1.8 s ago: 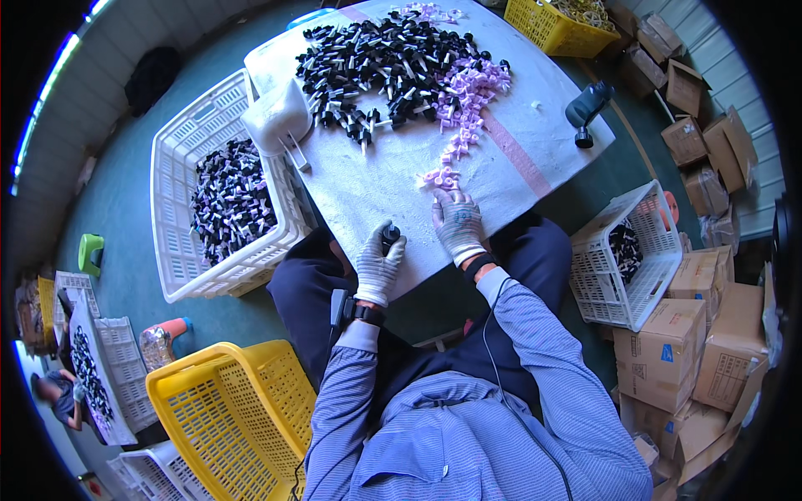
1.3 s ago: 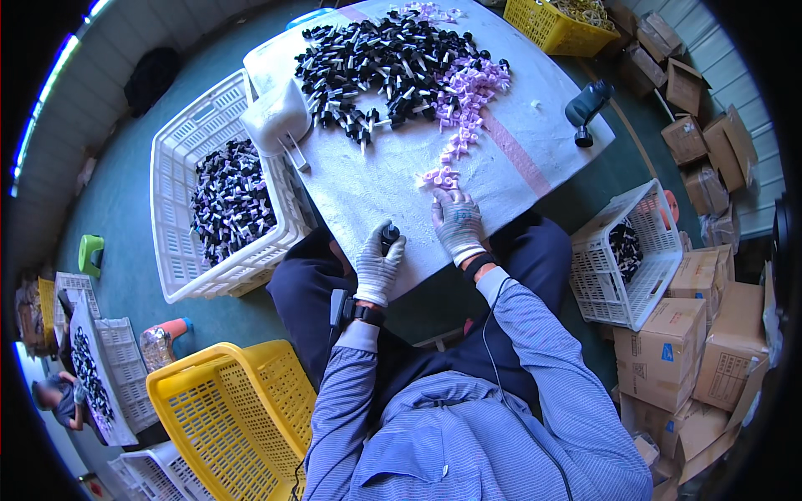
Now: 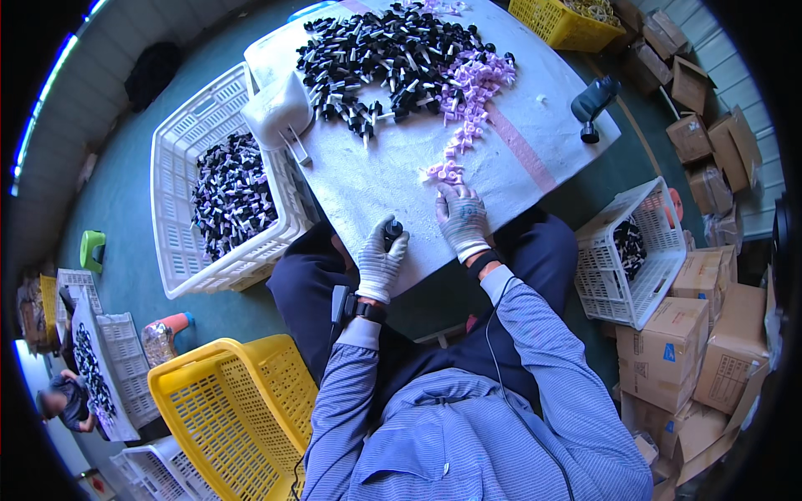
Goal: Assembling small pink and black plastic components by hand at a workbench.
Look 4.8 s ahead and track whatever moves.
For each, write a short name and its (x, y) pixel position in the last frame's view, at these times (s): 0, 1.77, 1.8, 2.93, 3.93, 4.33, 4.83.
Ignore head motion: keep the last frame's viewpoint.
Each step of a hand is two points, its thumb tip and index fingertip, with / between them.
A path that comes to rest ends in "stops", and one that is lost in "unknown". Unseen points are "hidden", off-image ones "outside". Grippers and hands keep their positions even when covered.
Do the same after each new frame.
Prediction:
black plastic pump part with white stem: (392, 229) (391, 232) (392, 233) (405, 223) (438, 219) (385, 221) (409, 225)
small pink plastic cap: hidden hidden hidden (444, 191) hidden hidden (413, 211)
left hand: (405, 236)/(392, 218) (405, 236)/(391, 218) (405, 236)/(391, 218) (414, 229)/(400, 211) (425, 222)/(413, 208) (411, 227)/(398, 213) (416, 232)/(404, 216)
right hand: (441, 199)/(442, 187) (439, 200)/(441, 188) (439, 199)/(441, 188) (441, 195)/(443, 190) (450, 192)/(446, 188) (424, 212)/(423, 206) (412, 210)/(409, 205)

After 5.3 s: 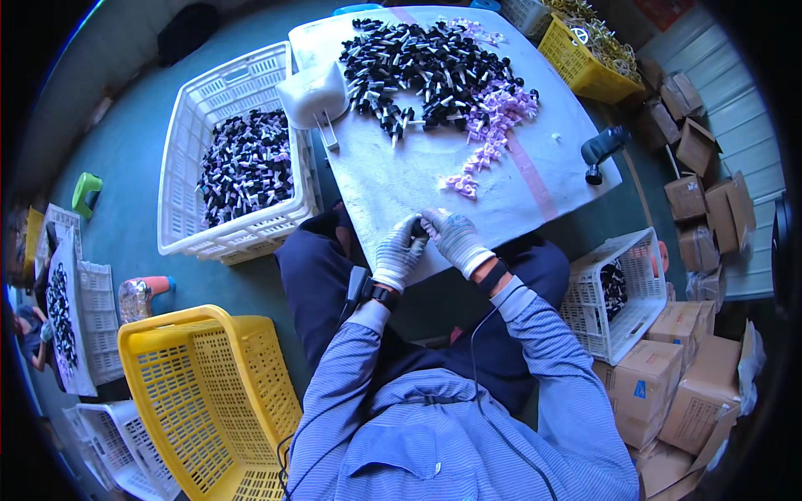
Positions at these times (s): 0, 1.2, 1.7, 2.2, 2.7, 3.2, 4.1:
left hand: (424, 237)/(418, 218) (429, 266)/(424, 241) (425, 243)/(420, 231) (430, 256)/(430, 239) (428, 254)/(432, 236) (309, 151)/(313, 154) (408, 173)/(396, 166)
right hand: (424, 225)/(421, 214) (391, 222)/(395, 217) (400, 183)/(394, 195) (387, 208)/(384, 218) (380, 204)/(383, 217) (450, 214)/(449, 213) (443, 190)/(445, 183)

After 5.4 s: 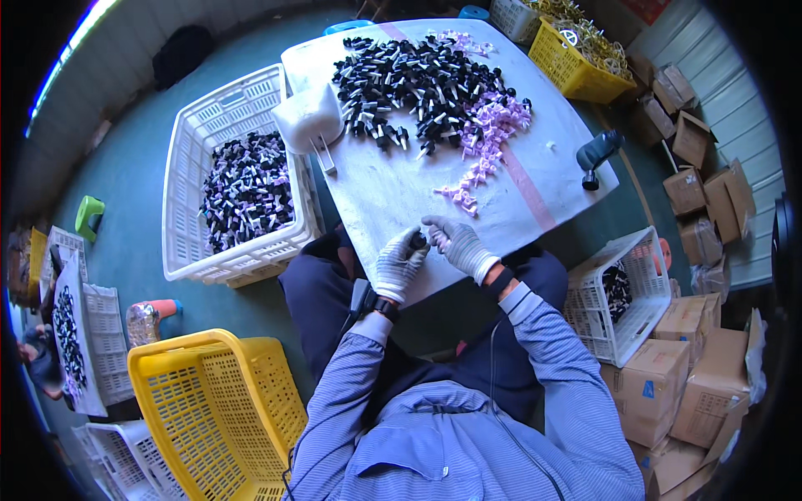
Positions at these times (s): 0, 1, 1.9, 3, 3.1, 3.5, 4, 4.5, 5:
black plastic pump part with white stem: (419, 239) (418, 256) hidden hidden hidden hidden hidden hidden hidden
bunch of black plastic pump parts: hidden hidden (379, 129) (381, 124) (384, 126) (424, 139) (395, 144) (411, 144) (443, 174)
left hand: (427, 250)/(418, 231) (429, 257)/(428, 245) (423, 266)/(419, 255) (368, 118)/(352, 107) (368, 117)/(351, 106) (400, 129)/(393, 118) (362, 88)/(348, 83) (383, 110)/(383, 110) (414, 148)/(411, 145)
right hand: (433, 230)/(427, 223) (393, 229)/(394, 228) (382, 231)/(394, 237) (458, 230)/(457, 219) (457, 230)/(456, 220) (449, 241)/(448, 230) (446, 243)/(446, 234) (444, 243)/(446, 237) (447, 226)/(445, 224)

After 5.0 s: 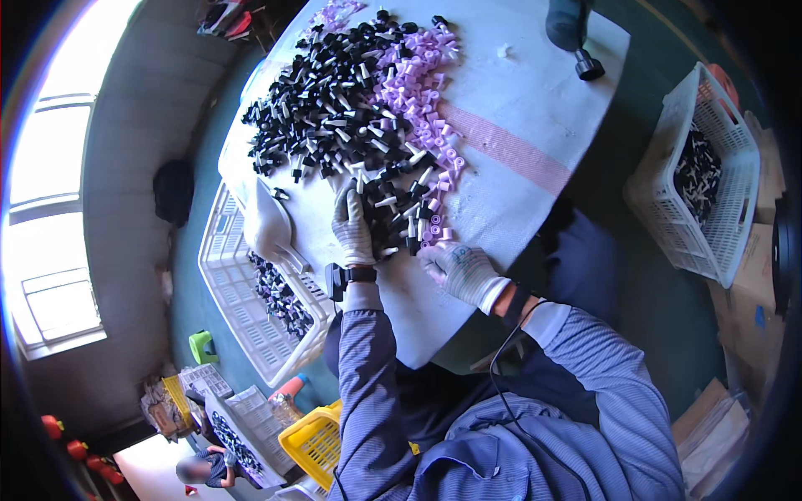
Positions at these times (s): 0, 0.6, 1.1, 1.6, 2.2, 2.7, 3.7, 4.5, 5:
bunch of black plastic pump parts: (393, 207) (414, 229) (406, 224) stops
black plastic pump part with white stem: hidden hidden (421, 277) (415, 289) (418, 284) (420, 287) (436, 290) (435, 296) hidden
small pink plastic cap: hidden hidden hidden hidden (462, 231) (457, 249) (432, 293) (424, 312) hidden
left hand: (355, 193)/(356, 185) (367, 226)/(366, 214) (382, 282)/(378, 271) (416, 293)/(418, 287) (424, 295)/(414, 282) (427, 300)/(414, 285) (440, 304)/(424, 288) (442, 310)/(428, 292) (458, 312)/(446, 289)
right hand: (428, 264)/(429, 258) (443, 270)/(443, 259) (445, 278)/(445, 269) (441, 291)/(443, 282) (457, 242)/(463, 231) (458, 262)/(457, 253) (422, 292)/(419, 277) (420, 312)/(410, 295) (385, 312)/(407, 297)

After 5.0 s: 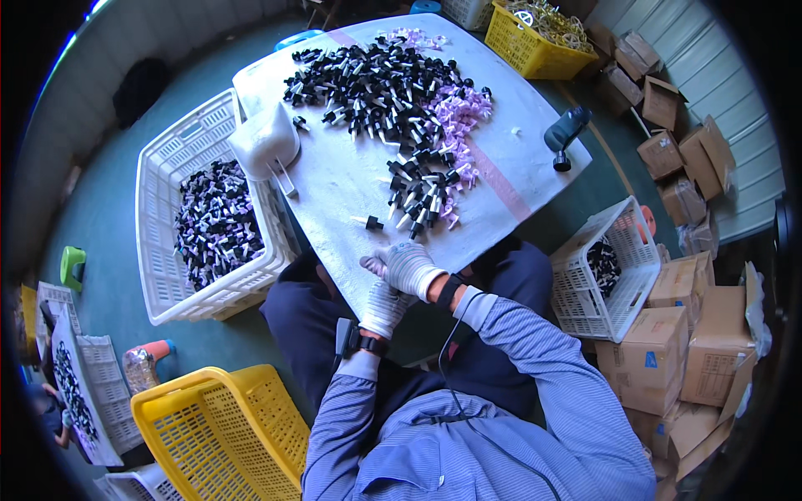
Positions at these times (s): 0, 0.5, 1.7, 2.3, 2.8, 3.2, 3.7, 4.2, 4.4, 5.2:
black plastic pump part with white stem: (372, 223) (372, 223) (384, 250) (398, 258) (397, 262) (380, 252) (360, 240) (340, 229) hidden hidden
small pink plastic cap: hidden hidden (420, 243) (404, 250) (400, 255) hidden hidden hidden hidden hidden
left hand: (415, 290)/(409, 267) (408, 290)/(402, 269) (395, 259)/(387, 242) (403, 268)/(398, 250) (399, 270)/(399, 256) (406, 268)/(408, 252) (404, 264)/(412, 249) (355, 230)/(352, 231) (261, 197)/(269, 197) (416, 247)/(421, 227)
right hand: (364, 257)/(379, 258) (363, 259)/(380, 262) (425, 241)/(425, 236) (407, 253)/(403, 244) (402, 260)/(398, 252) (369, 268)/(375, 265) (366, 260)/(373, 260) (419, 236)/(418, 237) (445, 221)/(444, 212) (439, 231)/(440, 224)

